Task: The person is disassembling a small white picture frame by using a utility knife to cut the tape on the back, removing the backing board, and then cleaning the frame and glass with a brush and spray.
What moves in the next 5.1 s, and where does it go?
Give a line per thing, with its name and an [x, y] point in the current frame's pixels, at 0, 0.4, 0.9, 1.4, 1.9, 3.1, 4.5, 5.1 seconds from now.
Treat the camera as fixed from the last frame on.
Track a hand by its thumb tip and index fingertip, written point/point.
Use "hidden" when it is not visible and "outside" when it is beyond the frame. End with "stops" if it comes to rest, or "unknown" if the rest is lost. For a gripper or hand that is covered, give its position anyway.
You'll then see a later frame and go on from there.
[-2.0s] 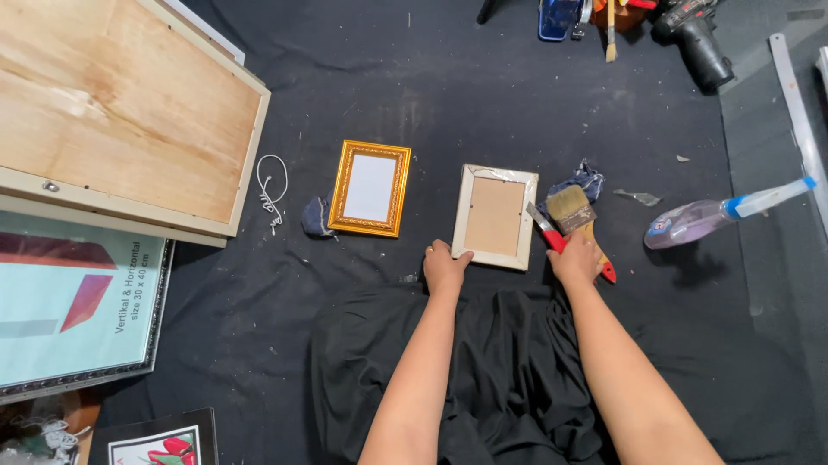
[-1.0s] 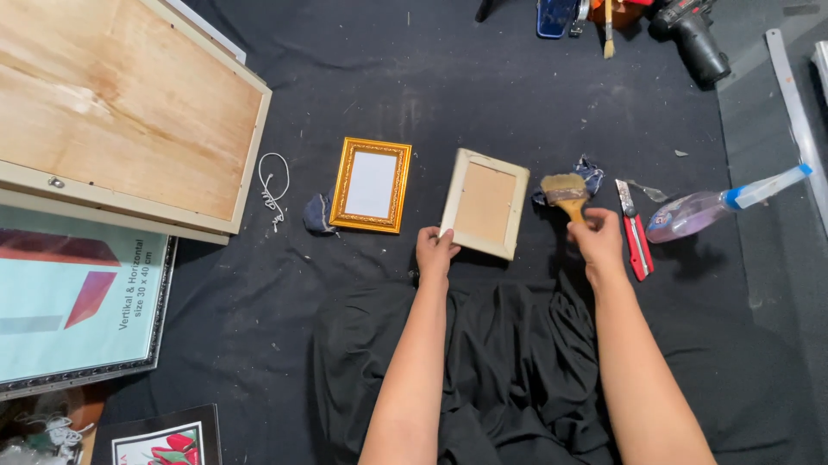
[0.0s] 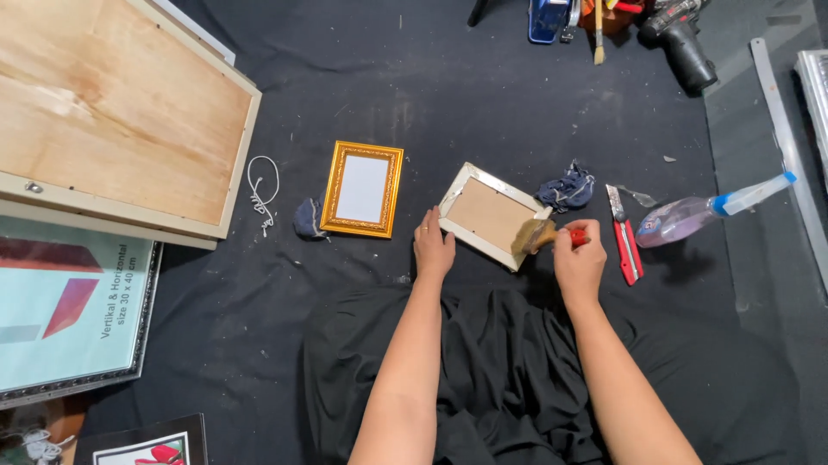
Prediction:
small white picture frame: [493, 217] [487, 227] [470, 220] [474, 214] [482, 213] [477, 211] [472, 216] [471, 217]
wide paintbrush with red-tipped handle: [550, 236] [560, 233] [544, 230] [547, 219] [532, 228] [527, 233] [468, 252] [496, 234]
left hand: [452, 236]/[437, 210] [442, 239]/[442, 236] [436, 245]/[431, 240] [436, 246]/[430, 238] [438, 243]/[433, 234] [434, 242]/[429, 232] [419, 228]/[430, 238] [439, 243]/[434, 240]
right hand: [563, 234]/[567, 229] [558, 222]/[563, 227] [549, 222]/[551, 223] [542, 222]/[547, 219] [533, 234]/[539, 226] [530, 241]/[536, 233] [463, 253]/[468, 248] [495, 231]/[499, 227]

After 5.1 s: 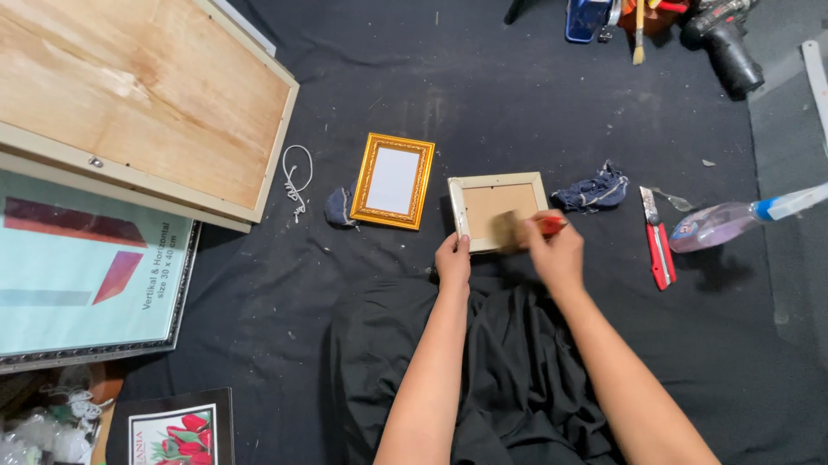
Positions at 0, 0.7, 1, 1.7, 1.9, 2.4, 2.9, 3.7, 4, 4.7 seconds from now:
small white picture frame: [499, 212] [525, 236] [526, 235] [520, 230] [519, 231] [520, 228] [518, 225] [515, 219] stops
wide paintbrush with red-tipped handle: [527, 229] [520, 212] [532, 188] [511, 199] [536, 202] [572, 202] [569, 210] [574, 217] [571, 208] [574, 208]
left hand: [465, 236]/[460, 233] [476, 243]/[473, 239] [477, 244]/[475, 241] [475, 240]/[472, 237] [470, 242]/[468, 240] [473, 239]/[470, 236] [470, 238]/[469, 234] stops
right hand: [526, 225]/[530, 221] [517, 205]/[522, 202] [533, 184]/[536, 180] [511, 203]/[515, 196] [537, 209]/[540, 199] [566, 209]/[569, 201] [566, 216]/[570, 209] [568, 210]/[582, 218] [568, 202]/[579, 207] [575, 200]/[584, 204]

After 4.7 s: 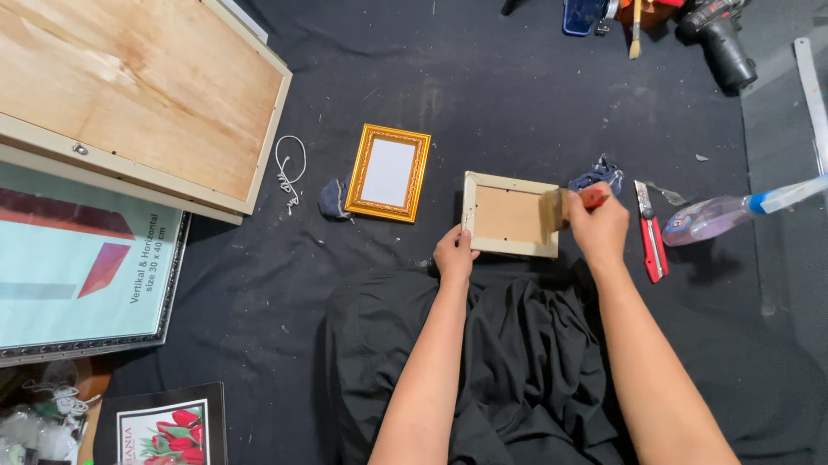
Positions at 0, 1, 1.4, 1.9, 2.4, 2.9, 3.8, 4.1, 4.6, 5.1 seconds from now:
wide paintbrush with red-tipped handle: [572, 205] [582, 190] [588, 181] [489, 169] [602, 203] [518, 218] [566, 240] [579, 238] [580, 211] [571, 249]
right hand: [573, 197]/[581, 201] [579, 181]/[586, 187] [583, 176]/[593, 179] [491, 158]/[495, 162] [605, 189]/[617, 195] [528, 206]/[528, 210] [563, 228]/[575, 234] [577, 229]/[584, 234] [585, 206]/[589, 204] [574, 240]/[578, 248]

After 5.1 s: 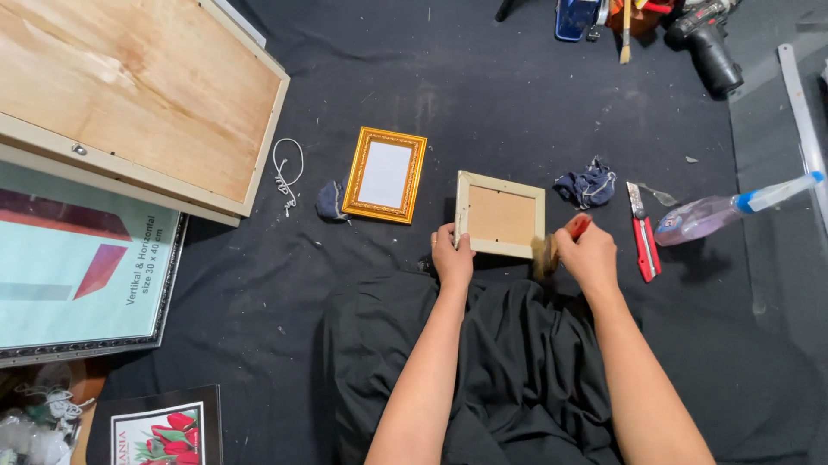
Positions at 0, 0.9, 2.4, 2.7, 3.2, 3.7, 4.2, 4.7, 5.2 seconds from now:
wide paintbrush with red-tipped handle: [560, 243] [517, 201] [490, 228] [570, 229] [572, 225] [618, 201] [587, 203] [586, 213] [586, 213]
red utility knife: [643, 232] [643, 232] [643, 232] [643, 232] [643, 232] [643, 232] [643, 232] [635, 224] [618, 235]
left hand: [465, 235]/[456, 228] [467, 237]/[456, 227] [451, 227]/[453, 215] [461, 230]/[455, 222] [454, 232]/[450, 225] [462, 239]/[436, 227] [464, 245]/[433, 227] [470, 251]/[435, 225] [455, 240]/[440, 234]
right hand: [563, 234]/[567, 242] [516, 213]/[517, 200] [490, 235]/[491, 228] [577, 222]/[582, 222] [575, 221]/[579, 219] [617, 205]/[618, 194] [555, 238]/[574, 211] [624, 231]/[632, 223] [611, 239]/[637, 240]

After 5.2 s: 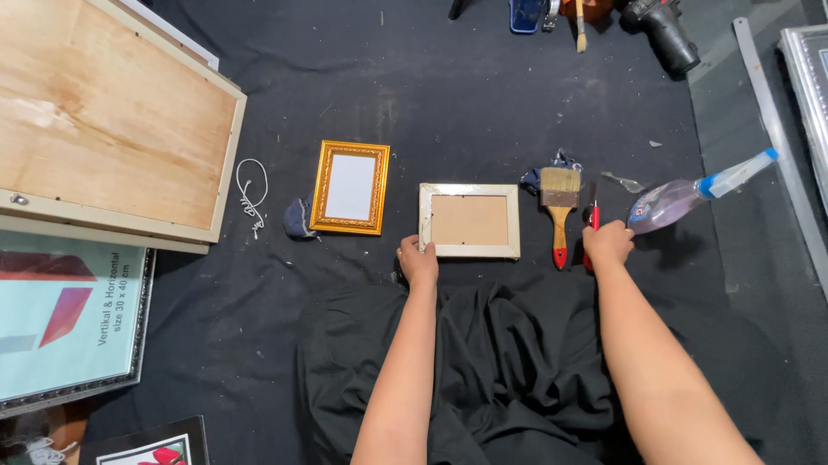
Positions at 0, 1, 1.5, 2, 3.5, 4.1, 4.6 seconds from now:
red utility knife: [593, 226] [553, 212] [535, 221] [504, 232] [496, 216] [490, 210] [481, 231]
left hand: [434, 244]/[419, 240] [443, 244]/[423, 234] [444, 245]/[422, 235] [444, 241]/[419, 231] [475, 270]/[469, 239] [476, 266]/[468, 237] [464, 255]/[468, 237]
right hand: [589, 230]/[615, 229] [575, 179]/[553, 220] [536, 205]/[534, 205] [519, 234]/[515, 226] [494, 239]/[491, 236] [494, 239]/[484, 233] [488, 243]/[484, 244]

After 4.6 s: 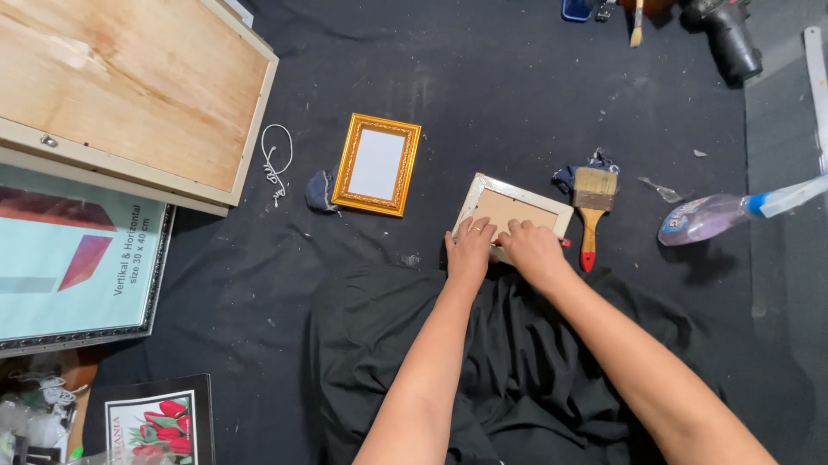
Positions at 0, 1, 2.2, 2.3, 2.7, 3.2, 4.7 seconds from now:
red utility knife: [533, 242] [529, 229] [520, 226] [517, 222] [515, 222] [554, 200] [504, 219]
left hand: [487, 249]/[494, 230] [491, 263]/[494, 241] [493, 264]/[497, 243] [494, 262]/[498, 241] [494, 263]/[500, 238] [494, 264]/[501, 239] [489, 236]/[476, 215]
right hand: [515, 239]/[511, 240] [519, 232]/[524, 212] [507, 226]/[522, 207] [508, 230]/[521, 210] [508, 225]/[520, 212] [538, 195]/[537, 197] [493, 219]/[496, 209]

